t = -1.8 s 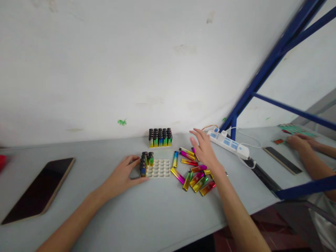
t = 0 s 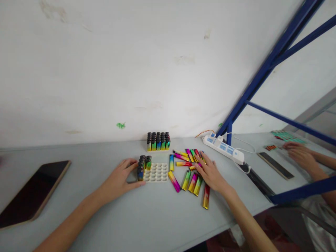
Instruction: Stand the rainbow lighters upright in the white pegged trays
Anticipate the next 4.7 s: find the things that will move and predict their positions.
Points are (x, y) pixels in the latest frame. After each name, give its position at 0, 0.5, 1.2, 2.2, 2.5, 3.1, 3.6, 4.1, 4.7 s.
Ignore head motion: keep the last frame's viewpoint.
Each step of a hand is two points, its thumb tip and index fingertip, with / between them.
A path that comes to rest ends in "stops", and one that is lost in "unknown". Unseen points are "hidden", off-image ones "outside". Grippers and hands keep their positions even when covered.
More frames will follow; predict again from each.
magenta-gold lighter: hidden (197, 167) (198, 167) (197, 156) (191, 143) (166, 161) (158, 163) (154, 167) (148, 168)
right hand: (195, 164)/(193, 155) (206, 152)/(206, 150) (208, 170)/(204, 167) (199, 155)/(196, 153) (191, 134)/(186, 136) (153, 158)/(163, 169) (153, 162)/(156, 170) (148, 168)/(156, 174) (151, 170)/(156, 172)

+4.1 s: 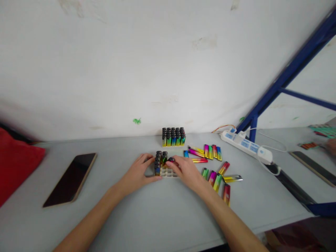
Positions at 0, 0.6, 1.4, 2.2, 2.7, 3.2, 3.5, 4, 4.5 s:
rainbow lighter with gold side: (196, 149) (196, 149) (193, 146) (180, 159) (182, 161) (172, 164) (166, 169) (164, 167) (164, 167)
right hand: (164, 162)/(172, 169) (167, 164)/(172, 166) (193, 147)/(190, 147) (173, 158)/(180, 166) (174, 160)/(181, 168) (168, 161)/(173, 170) (163, 172)/(165, 172) (187, 149)/(187, 154) (216, 147)/(216, 146)

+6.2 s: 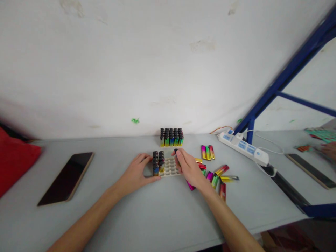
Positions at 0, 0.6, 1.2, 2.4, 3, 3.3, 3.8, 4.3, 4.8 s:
white pegged tray: (167, 167) (167, 167) (167, 167) (163, 169) stops
blue-gold lighter: hidden (169, 166) (165, 169) (154, 170) (154, 173) stops
magenta-gold lighter: (198, 161) (198, 161) (198, 161) (197, 149) (179, 147) (180, 153) (170, 152) (166, 159) (164, 159)
left hand: (160, 177)/(156, 161) (160, 177)/(156, 161) (160, 176)/(156, 162) (155, 176)/(153, 162) (155, 180)/(153, 163) (155, 180)/(153, 163) (155, 181)/(153, 164) (157, 182)/(153, 164) (154, 179)/(152, 162)

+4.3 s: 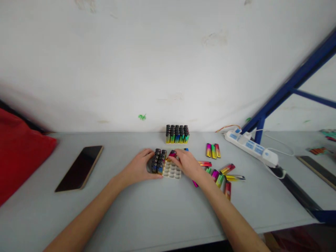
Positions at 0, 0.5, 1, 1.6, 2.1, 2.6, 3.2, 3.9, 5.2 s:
red-gold lighter: (204, 164) (204, 164) (200, 153) (185, 151) (182, 159) (175, 159) (169, 156) stops
left hand: (162, 177)/(159, 160) (160, 174)/(157, 157) (161, 174)/(158, 158) (161, 176)/(158, 159) (162, 177)/(159, 159) (161, 176)/(158, 159) (160, 174)/(157, 158) (162, 170)/(156, 156) (161, 169)/(157, 156)
right hand: (166, 157)/(172, 160) (188, 148)/(188, 146) (196, 157)/(197, 156) (176, 148)/(178, 157) (173, 155)/(179, 164) (172, 158)/(178, 166) (181, 154)/(182, 156) (228, 167)/(226, 166) (226, 166)/(225, 162)

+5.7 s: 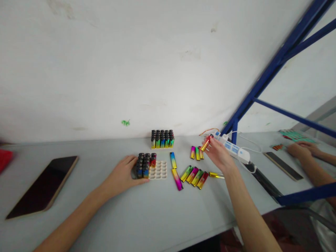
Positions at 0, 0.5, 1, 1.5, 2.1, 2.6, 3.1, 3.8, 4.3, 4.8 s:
red-gold lighter: (207, 143) (170, 150) (168, 157) (158, 164) (152, 164) stops
green-gold lighter: (197, 153) (197, 153) (197, 153) (197, 153) (197, 153) (197, 152) (192, 152) (180, 151) (173, 158) (173, 157)
right hand: (207, 137)/(204, 140) (162, 145)/(168, 158) (160, 154)/(165, 162) (154, 162)/(161, 169) (171, 150)/(173, 158) (198, 149)/(198, 149) unknown

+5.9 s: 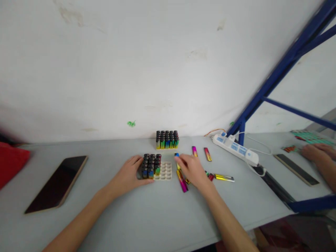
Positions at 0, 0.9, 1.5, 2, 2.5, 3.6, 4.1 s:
magenta-gold lighter: (182, 182) (181, 178) (176, 157) (178, 158) (179, 165) (157, 175) (156, 176)
right hand: (173, 158)/(177, 166) (178, 177)/(184, 178) (174, 157)/(177, 158) (171, 157)/(174, 166) (171, 164)/(177, 171) (155, 178)/(161, 177) (192, 151)/(192, 147)

